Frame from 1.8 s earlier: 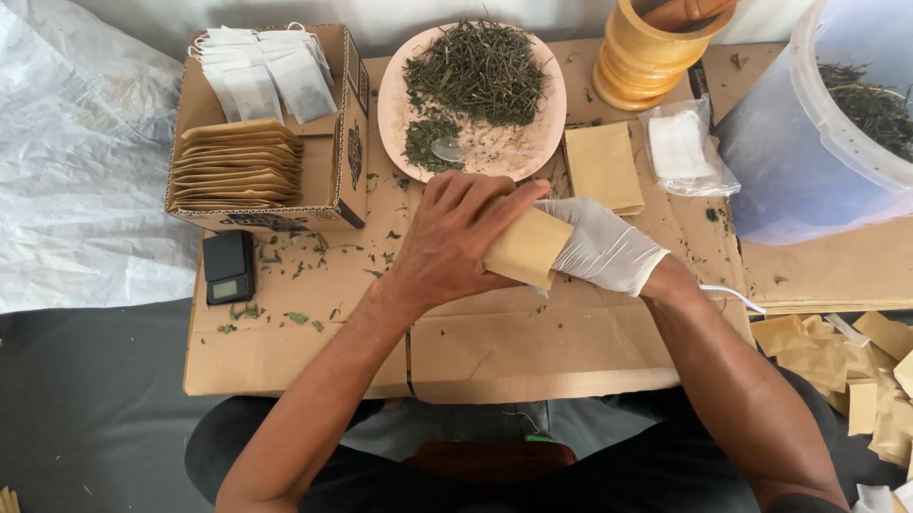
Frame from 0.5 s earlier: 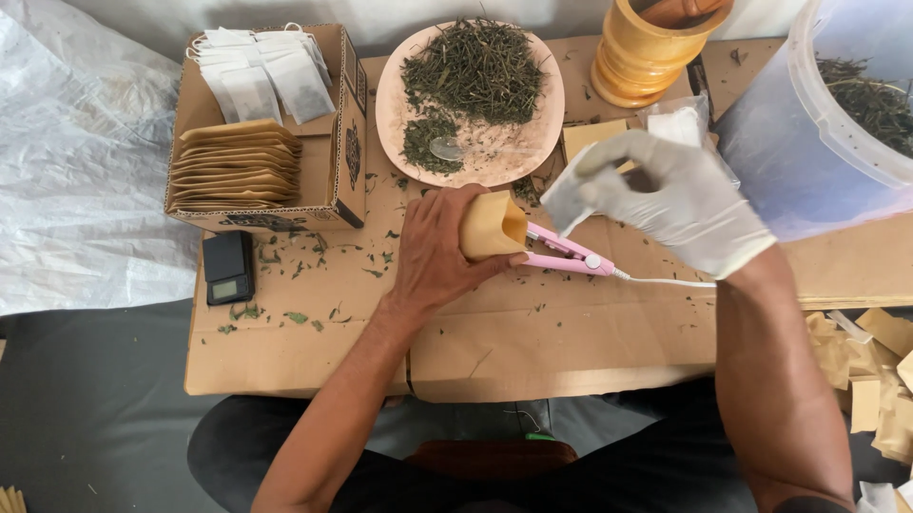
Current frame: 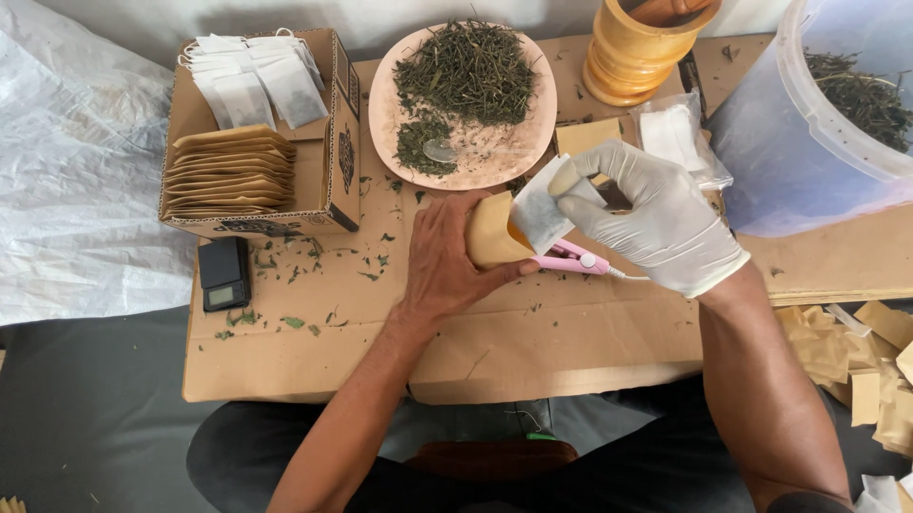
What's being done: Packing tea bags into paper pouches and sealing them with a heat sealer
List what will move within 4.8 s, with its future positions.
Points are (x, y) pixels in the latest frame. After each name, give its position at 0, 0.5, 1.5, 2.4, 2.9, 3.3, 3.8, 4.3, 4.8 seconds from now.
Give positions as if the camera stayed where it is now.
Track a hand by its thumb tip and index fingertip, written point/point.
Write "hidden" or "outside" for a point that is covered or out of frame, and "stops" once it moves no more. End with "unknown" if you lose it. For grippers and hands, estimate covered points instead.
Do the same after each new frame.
brown paper pouch: (496, 232) (499, 230) (484, 209) (480, 215) (484, 218) (489, 201) (479, 220) (477, 230) (485, 224)
white tea bag: (546, 207) (541, 199) (514, 193) hidden hidden hidden hidden hidden hidden
left hand: (535, 271)/(487, 195) (538, 268)/(488, 196) (531, 233)/(471, 172) (512, 221)/(465, 186) (518, 240)/(477, 191) (404, 208)/(443, 185) (422, 212)/(440, 236) (446, 225)/(447, 242) (469, 242)/(470, 233)
right hand: (564, 198)/(559, 191) (563, 187)/(550, 185) (517, 205)/(522, 180) (483, 246)/(487, 217) (479, 236)/(484, 212) (516, 201)/(503, 183) (504, 231)/(482, 215) (504, 258)/(481, 230) (507, 244)/(493, 222)

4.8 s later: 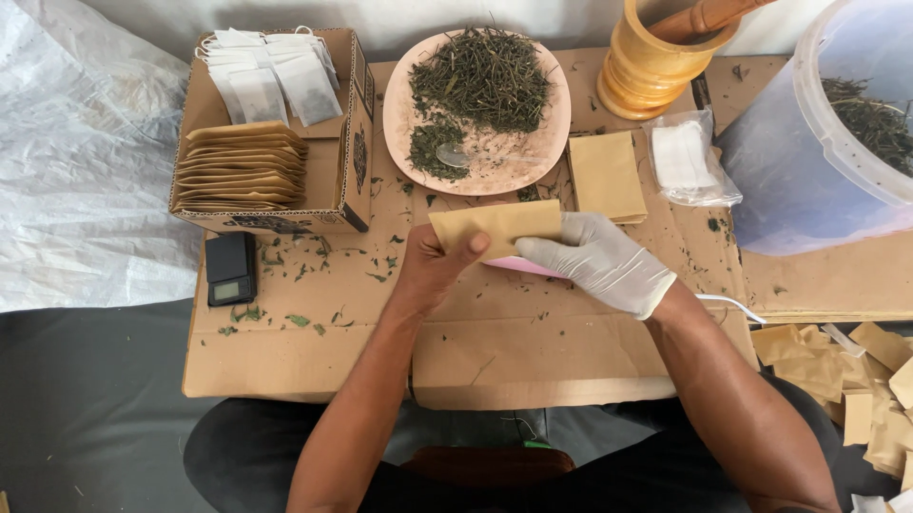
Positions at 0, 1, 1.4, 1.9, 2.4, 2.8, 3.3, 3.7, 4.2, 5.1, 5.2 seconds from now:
brown paper pouch: (495, 229) (484, 205) (506, 209) (511, 233) (501, 252) (497, 267) (496, 265) (494, 278) (483, 280) (492, 288) (489, 286)
left hand: (476, 247)/(478, 238) (480, 222)/(480, 202) (501, 238)/(491, 217) (509, 244)/(499, 235) (504, 237)/(492, 242) (497, 232)/(487, 241) (484, 232)/(482, 234) (472, 236)/(472, 233) (462, 225)/(469, 213) (472, 242)/(483, 237) (469, 240)/(482, 234)
right hand: (518, 251)/(504, 228) (489, 244)/(509, 221) (495, 245)/(505, 227) (514, 262)/(521, 247) (508, 263)/(525, 263) (504, 266)/(516, 268) (506, 238)/(517, 261) (505, 238)/(499, 223) (511, 240)/(498, 220) (527, 240)/(513, 238) (534, 246)/(522, 240)

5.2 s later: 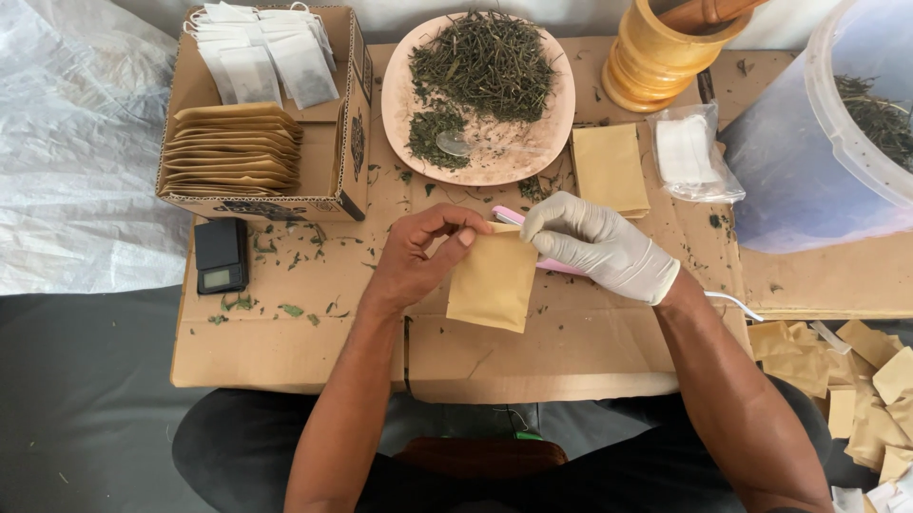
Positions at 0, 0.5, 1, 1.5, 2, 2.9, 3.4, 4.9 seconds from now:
brown paper pouch: (492, 278) (501, 282) (499, 272) (493, 271) (483, 265) (480, 259) (482, 252) (439, 177)
left hand: (474, 230)/(487, 225) (487, 240)/(501, 245) (491, 226)/(504, 208) (487, 220)/(489, 231) (476, 216)/(479, 224) (470, 215)/(477, 217) (475, 210)/(478, 212) (426, 189)/(411, 170)
right hand: (540, 238)/(527, 231) (511, 235)/(515, 236) (509, 240)/(509, 232) (507, 238)/(517, 236) (508, 233)/(518, 241) (510, 230)/(520, 242) (494, 255)/(505, 198) (537, 275)/(549, 225)

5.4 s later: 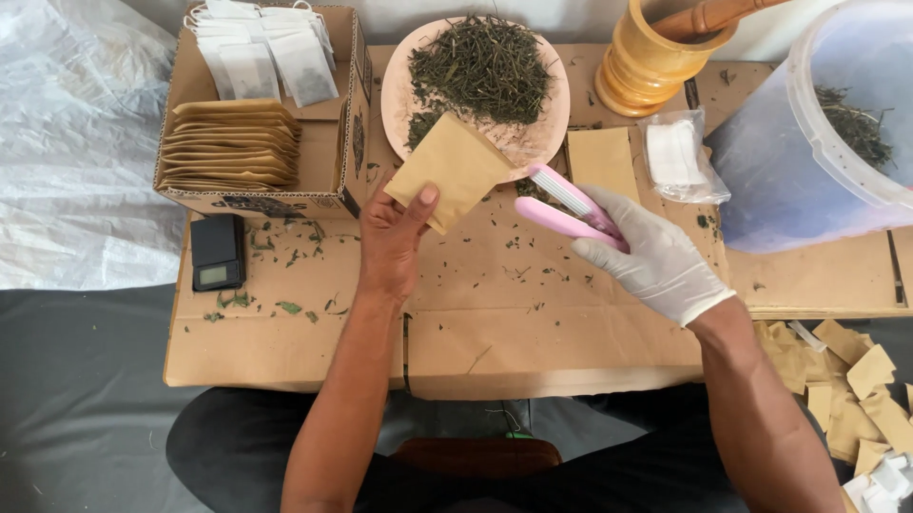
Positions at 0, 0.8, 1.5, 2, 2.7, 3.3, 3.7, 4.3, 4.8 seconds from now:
brown paper pouch: (449, 172) (483, 210) (487, 211) (485, 210) (482, 211) (490, 224) (493, 221) (484, 249) (485, 247)
pink heat sealer: (569, 212) (549, 192) (545, 193) (544, 194) (541, 199) (539, 218) (538, 208) (526, 214) (528, 214)
left hand: (433, 187)/(423, 167) (477, 218)/(475, 199) (479, 221)/(477, 201) (479, 221)/(476, 200) (476, 221)/(473, 194) (479, 228)/(474, 204) (483, 234)/(483, 213) (479, 233)/(481, 230) (480, 233)/(482, 230)
right hand: (568, 246)/(580, 192) (536, 224)/(544, 181) (538, 220)/(542, 184) (540, 220)/(541, 185) (536, 220)/(536, 184) (544, 227)/(525, 208) (543, 228)/(533, 200) (524, 241)/(526, 200) (523, 240)/(522, 203)

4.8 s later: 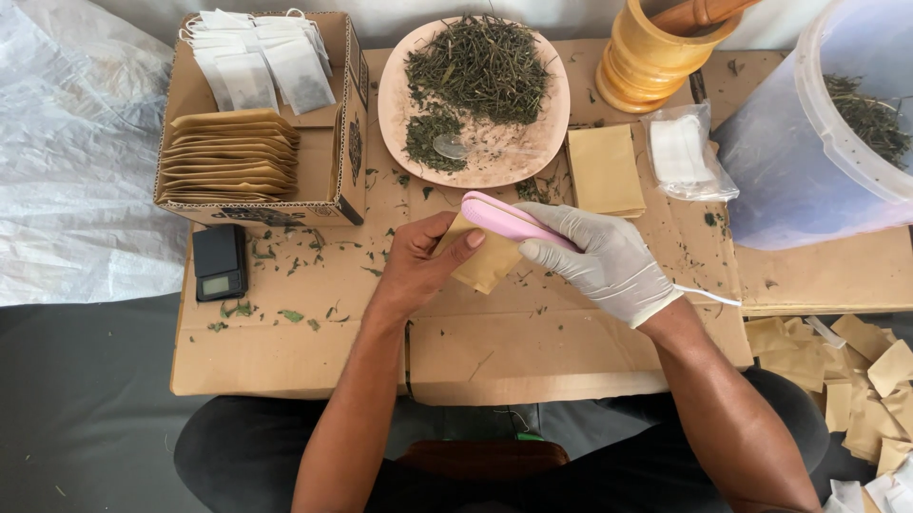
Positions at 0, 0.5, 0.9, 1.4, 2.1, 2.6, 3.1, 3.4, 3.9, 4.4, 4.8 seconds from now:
pink heat sealer: (519, 224) (520, 230) (528, 240) (519, 221) (519, 208) stops
left hand: (478, 238)/(480, 234) (481, 241)/(479, 243) (486, 246)/(482, 250) (481, 240)/(475, 247) (464, 221)/(479, 240) (495, 241)/(494, 227) stops
right hand: (521, 245)/(520, 207) (528, 239)/(510, 217) (539, 241)/(517, 228) (527, 241)/(522, 206) (524, 231)/(524, 188) (527, 225)/(529, 182) (530, 225)/(529, 184) stops

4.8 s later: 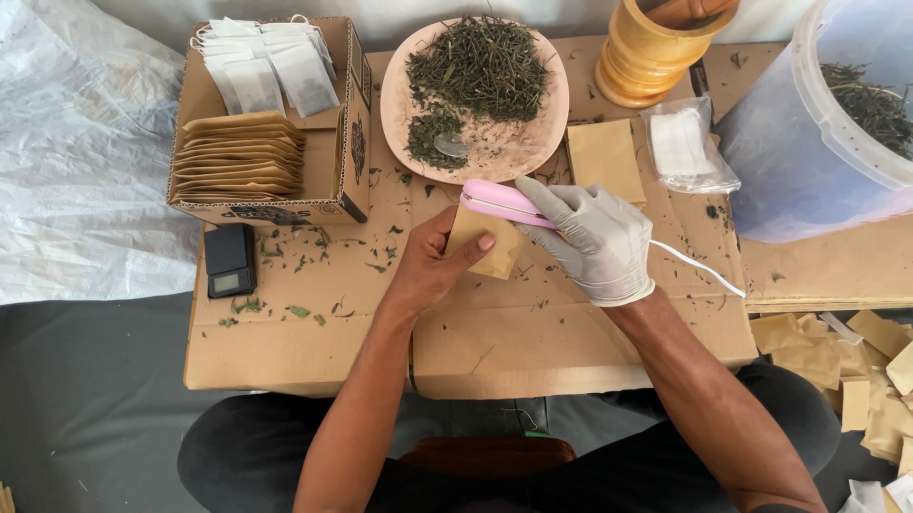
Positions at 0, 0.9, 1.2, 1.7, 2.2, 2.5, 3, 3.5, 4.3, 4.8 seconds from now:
brown paper pouch: (486, 235) (491, 228) (493, 211) stops
pink heat sealer: (515, 205) (521, 199) (530, 185) stops
left hand: (494, 237)/(494, 216) (496, 235)/(494, 226) (492, 211)/(495, 211) (487, 215)/(489, 200) stops
right hand: (527, 218)/(523, 184) (530, 213)/(529, 174) (535, 204)/(539, 165) (529, 206)/(536, 163) (527, 204)/(534, 162) (525, 205)/(536, 163) (530, 206)/(540, 170) stops

